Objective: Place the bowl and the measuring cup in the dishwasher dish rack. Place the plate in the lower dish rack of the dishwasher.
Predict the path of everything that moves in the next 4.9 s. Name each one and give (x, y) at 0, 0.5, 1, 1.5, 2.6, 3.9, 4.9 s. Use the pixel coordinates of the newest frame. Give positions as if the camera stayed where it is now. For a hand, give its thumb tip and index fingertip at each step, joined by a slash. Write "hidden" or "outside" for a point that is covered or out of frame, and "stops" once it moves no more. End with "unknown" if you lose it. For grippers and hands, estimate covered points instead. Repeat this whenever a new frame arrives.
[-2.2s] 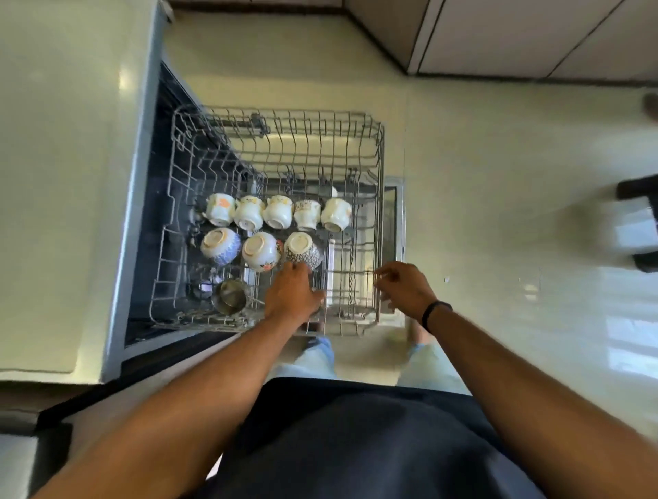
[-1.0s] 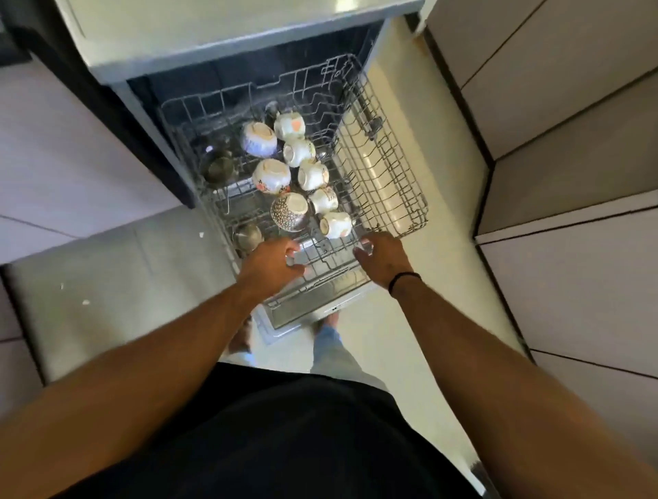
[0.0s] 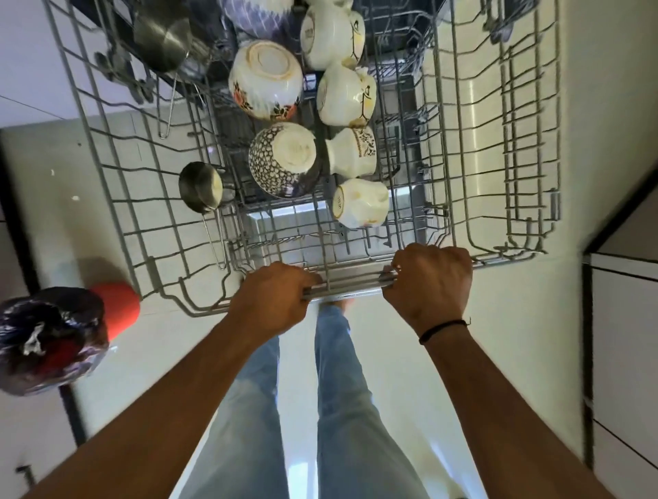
upper wire dish rack: (319, 123) (312, 27) outside outside outside outside outside
left hand: (306, 291)/(321, 284) (300, 187)/(303, 194) (291, 139)/(296, 135) outside outside outside unknown
right hand: (404, 280)/(405, 285) (398, 177)/(402, 178) (376, 121)/(396, 120) outside outside outside outside

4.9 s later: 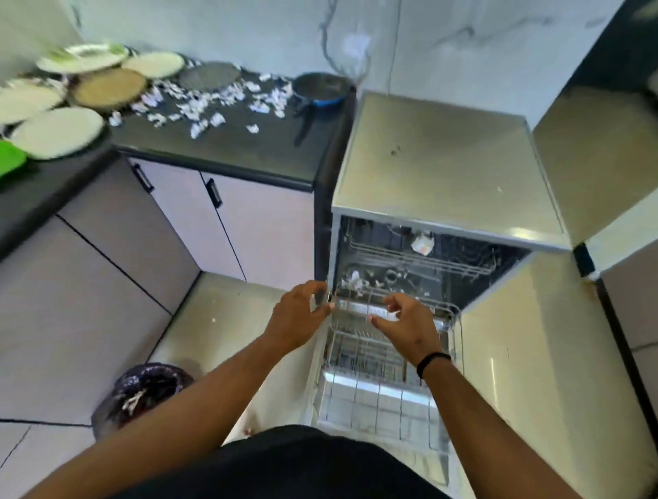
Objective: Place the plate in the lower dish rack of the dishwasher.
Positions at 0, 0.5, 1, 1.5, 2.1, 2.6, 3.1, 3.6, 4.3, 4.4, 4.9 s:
white speckled plate: (58, 133) (58, 133) (58, 133) (58, 133) (58, 133) (62, 132) (61, 127) (72, 89) (208, 87) (226, 92) (302, 163)
left hand: (332, 303)/(326, 285) (192, 261)/(192, 246) (168, 228)/(165, 219) (143, 146)/(139, 141) (65, 103)/(58, 101) (48, 119)/(28, 124) (41, 112)/(26, 122) (35, 69)/(24, 75) (185, 69)/(188, 76) (206, 71)/(208, 78) (292, 134)/(290, 134)
right hand: (370, 318)/(383, 305) (243, 245)/(255, 242) (194, 199)/(206, 198) (155, 128)/(160, 127) (88, 108)/(97, 107) (84, 119)/(100, 120) (92, 115)/(93, 108) (113, 85)/(109, 74) (229, 79)/(237, 78) (248, 88)/(253, 87) (337, 169)/(331, 176)

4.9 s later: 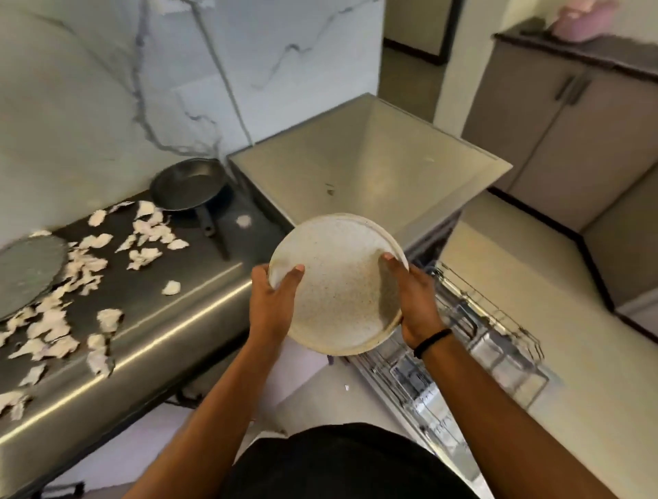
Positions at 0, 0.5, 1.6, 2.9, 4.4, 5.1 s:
white speckled plate: (337, 284) (484, 295) (399, 357) (383, 354) (378, 351) (377, 355)
left hand: (296, 265)/(281, 265) (461, 243)/(438, 254) (388, 333)/(385, 329) (375, 329)/(372, 325) (369, 329)/(355, 332) (372, 331)/(356, 334)
right hand: (385, 259)/(378, 269) (563, 312)/(545, 317) (423, 368)/(421, 374) (401, 369)/(403, 372) (397, 364)/(401, 366) (394, 368)/(394, 374)

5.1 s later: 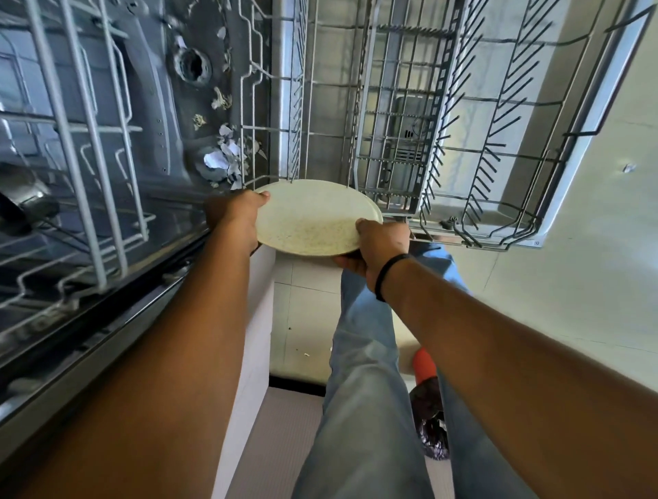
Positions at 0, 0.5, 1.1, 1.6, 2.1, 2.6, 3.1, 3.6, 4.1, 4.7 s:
grey cutlery basket: (404, 108) (404, 108) (404, 108) (410, 80) (410, 80) (411, 82) (411, 82) (411, 77) (410, 69) (407, 69)
left hand: (275, 187)/(260, 205) (265, 188)/(254, 199) (259, 191)/(250, 201) (261, 189)/(254, 199) (265, 189)/(256, 198) (261, 192)/(248, 203) (265, 197)/(248, 208) (299, 180)/(282, 161) (324, 170)/(311, 154) (296, 186)/(294, 171)
right hand: (356, 227)/(362, 230) (355, 209)/(359, 215) (376, 185)/(375, 192) (395, 178)/(398, 165) (394, 176)/(397, 165) (372, 213)/(374, 203) (369, 213)/(374, 202) (383, 189)/(392, 168) (386, 187)/(382, 168) (380, 199)/(382, 190)

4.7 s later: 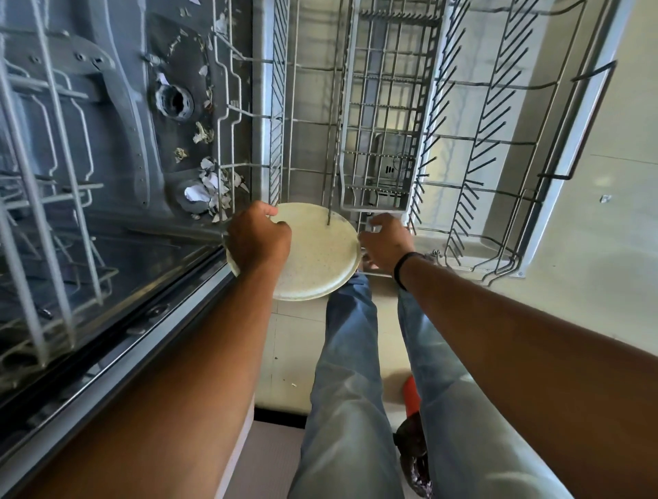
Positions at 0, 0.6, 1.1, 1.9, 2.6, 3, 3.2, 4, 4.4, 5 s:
white speckled plate: (303, 252) (303, 231) stops
left hand: (276, 225)/(273, 209) (279, 244)/(273, 226) (285, 426)/(256, 380) unknown
right hand: (361, 236)/(363, 226) (354, 247)/(358, 233) (360, 438)/(382, 402) unknown

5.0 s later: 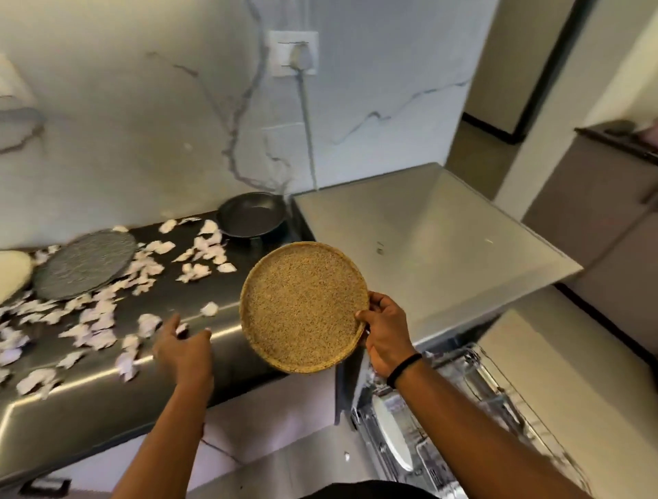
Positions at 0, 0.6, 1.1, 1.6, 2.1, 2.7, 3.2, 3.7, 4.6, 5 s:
brown speckled plate: (304, 307) (515, 362) (489, 441) (394, 443) (389, 437) (390, 435) (399, 430) stops
left hand: (210, 331)/(184, 314) (448, 312)/(467, 346) (460, 401)/(464, 398) (390, 405)/(384, 403) (385, 402)/(378, 399) (387, 398)/(382, 397) (393, 404)/(383, 396) (393, 407)/(384, 396) (443, 420)/(436, 406) (506, 388)/(497, 377)
right hand: (359, 321)/(356, 299) (569, 412)/(585, 398) (538, 480)/(552, 478) (414, 471)/(421, 476) (405, 466)/(412, 470) (401, 461)/(405, 471) (411, 460)/(410, 464) (410, 456)/(412, 461) (458, 423)/(462, 426) (537, 375)/(534, 376)

